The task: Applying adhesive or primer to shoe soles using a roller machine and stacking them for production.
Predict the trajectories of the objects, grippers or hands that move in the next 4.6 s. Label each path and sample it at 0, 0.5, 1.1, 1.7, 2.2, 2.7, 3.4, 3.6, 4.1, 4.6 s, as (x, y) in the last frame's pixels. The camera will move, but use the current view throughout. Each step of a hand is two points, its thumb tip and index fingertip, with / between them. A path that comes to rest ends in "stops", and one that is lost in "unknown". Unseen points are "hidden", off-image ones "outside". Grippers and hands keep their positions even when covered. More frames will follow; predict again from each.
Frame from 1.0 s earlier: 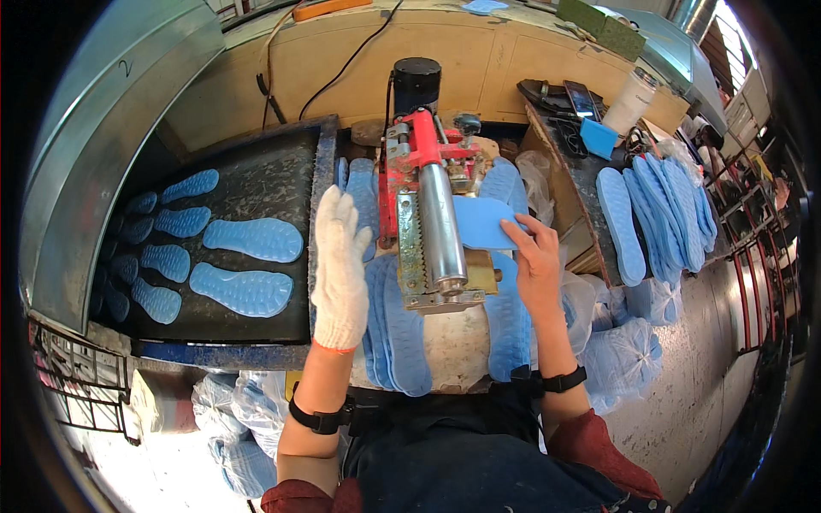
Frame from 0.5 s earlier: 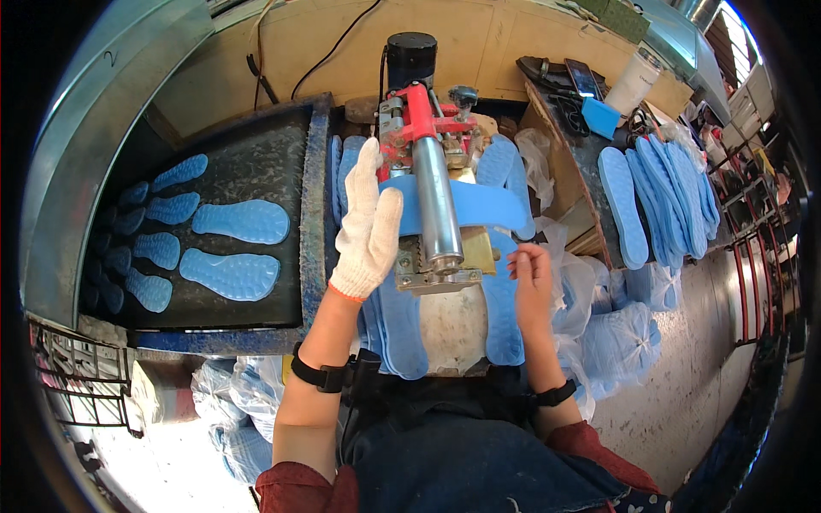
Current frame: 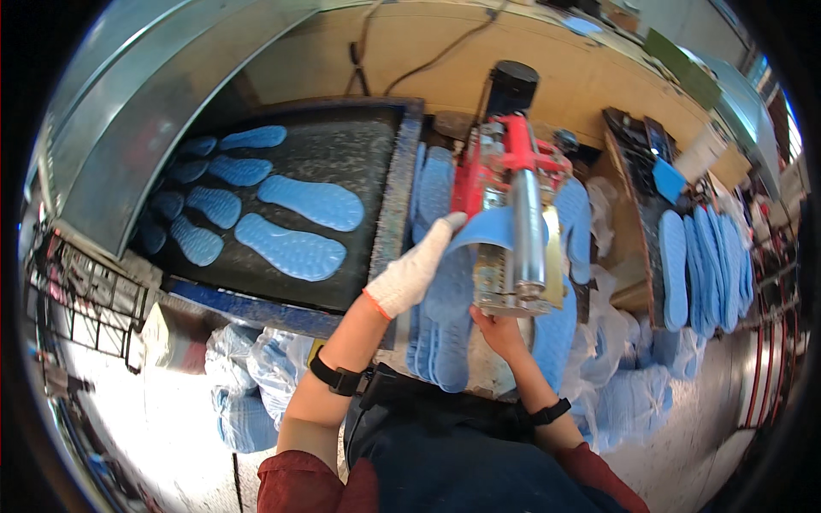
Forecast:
blue shoe insole: (462, 248) (421, 279) (328, 159) (307, 163) stops
blue shoe insole: (554, 336) (552, 328) (576, 296) (564, 228) (559, 230) (473, 235) (333, 130) (314, 127) (308, 131) (299, 128)
left hand: (445, 235)/(458, 219) (383, 237)/(408, 237) (291, 126)/(307, 140) (423, 162)/(427, 148) (471, 191)/(463, 156) (455, 245)/(462, 220) (320, 123)/(322, 122) (284, 124)/(313, 128) (384, 170)/(392, 170) (336, 118)/(318, 129)
right hand: (475, 316)/(477, 302) (495, 310)/(503, 291) (580, 307)/(585, 285) (588, 259)/(582, 230) (571, 284)/(587, 259) (540, 324)/(558, 300) (549, 325)/(560, 303) stops

